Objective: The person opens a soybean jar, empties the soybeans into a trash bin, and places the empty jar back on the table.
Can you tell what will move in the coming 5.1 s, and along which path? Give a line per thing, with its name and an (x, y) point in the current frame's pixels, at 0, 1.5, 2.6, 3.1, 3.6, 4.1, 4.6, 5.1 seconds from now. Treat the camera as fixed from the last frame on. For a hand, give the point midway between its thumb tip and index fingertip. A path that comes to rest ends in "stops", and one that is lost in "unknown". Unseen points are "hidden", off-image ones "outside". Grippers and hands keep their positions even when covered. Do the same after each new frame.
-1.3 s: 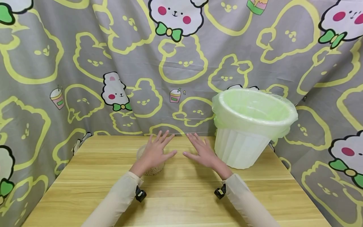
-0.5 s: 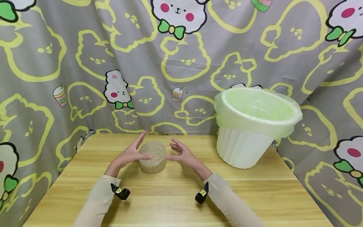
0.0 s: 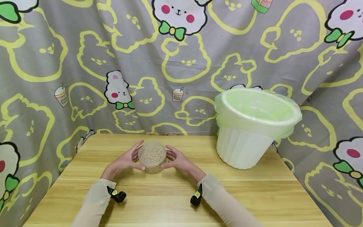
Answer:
clear plastic jar: (153, 159) (173, 132) (185, 128) (182, 128) (183, 127) (186, 128) (186, 129) (182, 130)
round translucent plastic lid: (152, 153) (173, 126) (185, 122) (182, 123) (184, 122) (187, 123) (187, 125) (183, 127)
soybeans: (153, 160) (174, 133) (185, 126) (182, 126) (183, 125) (185, 127) (185, 127) (181, 129)
left hand: (142, 154) (165, 129) (181, 125) (180, 126) (181, 126) (183, 128) (184, 129) (181, 130)
right hand: (164, 156) (182, 134) (195, 129) (193, 128) (192, 123) (191, 125) stops

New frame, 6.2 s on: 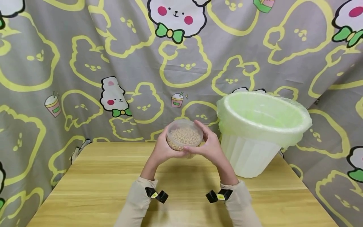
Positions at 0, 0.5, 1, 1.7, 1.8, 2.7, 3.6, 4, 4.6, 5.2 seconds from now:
clear plastic jar: (184, 138) (183, 139) (184, 142) (180, 142) (178, 142) (155, 131) (157, 134) stops
round translucent plastic lid: (185, 134) (184, 134) (186, 138) (192, 134) (192, 134) (196, 161) (196, 178) stops
soybeans: (184, 139) (183, 139) (183, 143) (179, 143) (177, 142) (155, 131) (157, 132) stops
left hand: (182, 138) (182, 137) (183, 141) (182, 140) (180, 140) (152, 130) (155, 131) stops
right hand: (190, 134) (190, 133) (189, 137) (192, 134) (193, 134) (198, 160) (198, 178) (197, 179) (199, 176) (230, 130)

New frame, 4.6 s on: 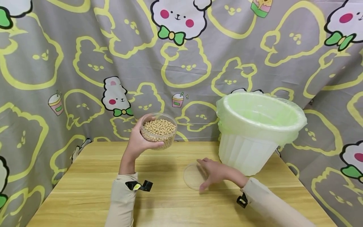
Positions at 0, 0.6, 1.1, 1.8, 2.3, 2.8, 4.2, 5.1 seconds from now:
clear plastic jar: (159, 132) (160, 132) (167, 133) (187, 118) (203, 99) (212, 92) (221, 93) (222, 91)
soybeans: (159, 131) (160, 131) (168, 131) (189, 117) (204, 97) (214, 92) (225, 96) (226, 96)
left hand: (157, 129) (159, 130) (166, 130) (187, 115) (203, 92) (214, 87) (226, 90) (227, 88)
right hand: (199, 174) (230, 127) (258, 123) (259, 125) (259, 126) (259, 126) (257, 127) (256, 125)

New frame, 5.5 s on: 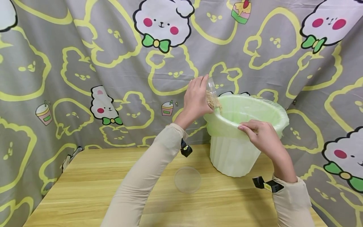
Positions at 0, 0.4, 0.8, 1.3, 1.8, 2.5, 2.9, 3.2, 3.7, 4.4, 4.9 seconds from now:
clear plastic jar: (208, 95) (208, 95) (208, 94) (209, 95) (210, 95) (211, 95) (214, 95) (216, 95) (218, 95) (223, 97) (224, 96)
soybeans: (211, 101) (211, 101) (211, 101) (212, 102) (211, 102) (213, 103) (214, 104) (216, 104) (217, 104) (221, 107) (222, 107)
left hand: (211, 93) (211, 93) (212, 93) (214, 93) (214, 92) (214, 91) (215, 91) (216, 92) (218, 92) (223, 93) (224, 90)

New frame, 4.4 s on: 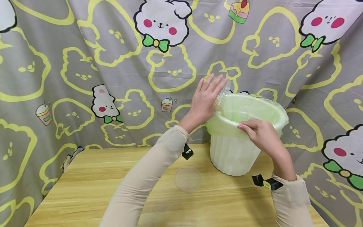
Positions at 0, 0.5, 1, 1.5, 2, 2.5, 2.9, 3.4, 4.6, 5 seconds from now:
clear plastic jar: (219, 95) (220, 94) (224, 95) (229, 98) (232, 99) (231, 98) (232, 99) (232, 98) (202, 102) (184, 118)
left hand: (218, 91) (220, 88) (222, 90) (229, 91) (230, 92) (232, 87) (233, 88) (232, 89) (203, 103) (182, 119)

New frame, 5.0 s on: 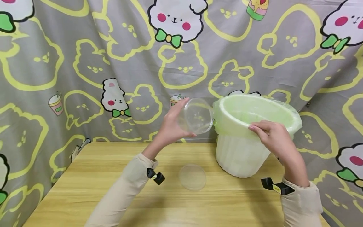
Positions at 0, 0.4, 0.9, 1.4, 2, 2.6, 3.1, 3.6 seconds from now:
clear plastic jar: (195, 117) (181, 129) (170, 141) (166, 149) (165, 157) (162, 161) stops
left hand: (193, 117) (179, 128) (168, 140) (164, 148) (162, 155) (158, 160) stops

